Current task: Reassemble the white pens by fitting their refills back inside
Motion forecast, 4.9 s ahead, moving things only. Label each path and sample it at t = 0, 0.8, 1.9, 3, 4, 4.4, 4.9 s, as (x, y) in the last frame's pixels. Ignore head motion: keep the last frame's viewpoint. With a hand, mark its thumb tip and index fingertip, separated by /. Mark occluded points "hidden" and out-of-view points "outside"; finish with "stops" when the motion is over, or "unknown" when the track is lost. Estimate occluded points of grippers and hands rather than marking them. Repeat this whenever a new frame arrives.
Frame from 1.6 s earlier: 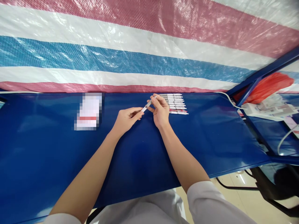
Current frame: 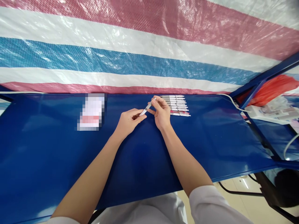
white pen barrel: (143, 113) (139, 120) (137, 119) (140, 120) (140, 118) (141, 118) (139, 116)
gray pen grip section: (149, 106) (152, 103) (163, 115) hidden (174, 124) stops
black ink refill: hidden (146, 111) (138, 101) (141, 103) (146, 113) (146, 114) (151, 108)
left hand: (146, 116)/(147, 112) (146, 117)/(147, 112) (140, 113)/(140, 107) (144, 115)/(142, 108) (144, 119)/(144, 113) (144, 121)/(144, 115) (141, 118)/(142, 114)
right hand: (153, 101)/(154, 97) (155, 100)/(157, 95) (160, 115)/(155, 112) (164, 116)/(157, 116) (151, 109)/(150, 106) (149, 111)/(148, 108) (163, 102)/(162, 96)

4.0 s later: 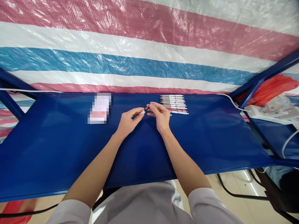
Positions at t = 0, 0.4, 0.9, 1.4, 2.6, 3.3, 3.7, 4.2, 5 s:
white pen barrel: (141, 113) (142, 114) (140, 111) (133, 110) (134, 111) (137, 114) (138, 113) (134, 110) (132, 108)
black ink refill: (147, 109) (147, 109) (151, 104) (150, 110) (150, 110) (149, 112) (148, 112) (148, 112) (150, 108)
left hand: (144, 114)/(145, 109) (145, 115)/(145, 111) (142, 113)/(143, 110) (133, 107)/(131, 104) (136, 110)/(134, 105) (140, 114)/(139, 112) (139, 114)/(139, 112) (137, 110)/(133, 106) (134, 107)/(131, 102)
right hand: (151, 105)/(150, 103) (148, 106)/(148, 104) (161, 99)/(161, 94) (154, 103)/(153, 98) (153, 103)/(152, 100) (152, 104)/(153, 101) (152, 104)/(152, 101) (152, 104)/(152, 101) (154, 104)/(151, 102)

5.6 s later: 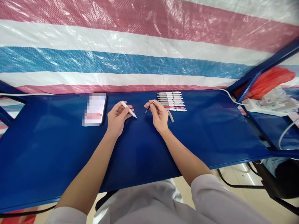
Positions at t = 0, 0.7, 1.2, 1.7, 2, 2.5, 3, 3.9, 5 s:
white pen barrel: (128, 110) (128, 110) (129, 111) (135, 112) stops
gray pen grip section: (171, 116) (171, 116) (171, 116) (171, 116) (171, 116) (171, 116) (171, 116) (171, 117) (163, 114)
black ink refill: (149, 108) (149, 109) (149, 109) (149, 104) (148, 100) (140, 107) (140, 108) (141, 105) (140, 104)
left hand: (131, 108)/(127, 102) (129, 108)/(127, 102) (131, 109)/(129, 103) (135, 114)/(139, 109) (137, 115)/(141, 109) (138, 115)/(140, 109) (137, 115)/(139, 109) stops
right hand: (152, 105)/(148, 102) (155, 100)/(155, 97) (153, 101)/(152, 98) (157, 97)/(156, 92) (156, 93)/(155, 88) (144, 102)/(143, 99) (142, 103)/(141, 102) (170, 116)/(169, 112) (164, 115)/(161, 113)

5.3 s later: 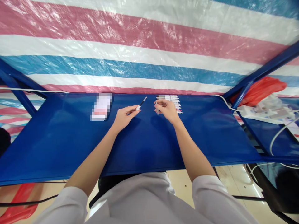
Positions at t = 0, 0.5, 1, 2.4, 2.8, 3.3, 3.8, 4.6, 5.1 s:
white pen barrel: (137, 108) (135, 106) (134, 110) (139, 112) (141, 110) (142, 110) (141, 112) (141, 117) (141, 115)
gray pen grip section: (157, 105) (149, 103) (149, 94) (146, 100) stops
left hand: (140, 111)/(140, 106) (138, 108)/(138, 104) (136, 111)/(139, 107) (140, 113)/(143, 109) (141, 113)/(144, 108) (142, 112)/(145, 109) (143, 114)/(145, 110) (144, 115)/(147, 114) (144, 114)/(147, 114)
right hand: (155, 105)/(155, 104) (150, 102)/(151, 100) (154, 93)/(156, 93) (148, 101)/(152, 101) (149, 102)/(154, 104) (149, 102)/(153, 102) (150, 101)/(151, 102) (150, 102)/(153, 104) (151, 101)/(152, 101)

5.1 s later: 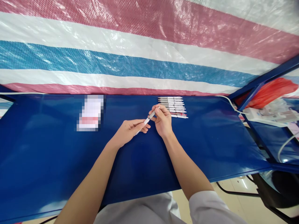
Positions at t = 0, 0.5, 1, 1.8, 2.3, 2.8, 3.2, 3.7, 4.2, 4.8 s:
white pen barrel: (143, 125) (144, 127) (143, 130) (144, 128) (143, 126) (146, 124) (144, 130) (145, 121) (143, 133) (146, 124)
left hand: (147, 124)/(150, 123) (148, 127)/(149, 124) (147, 126)/(151, 126) (147, 126)/(150, 124) (147, 125)/(148, 121) (147, 126)/(149, 122) (148, 127)/(150, 126) (146, 124)/(147, 120) (148, 130)/(150, 130) (148, 126)/(149, 122)

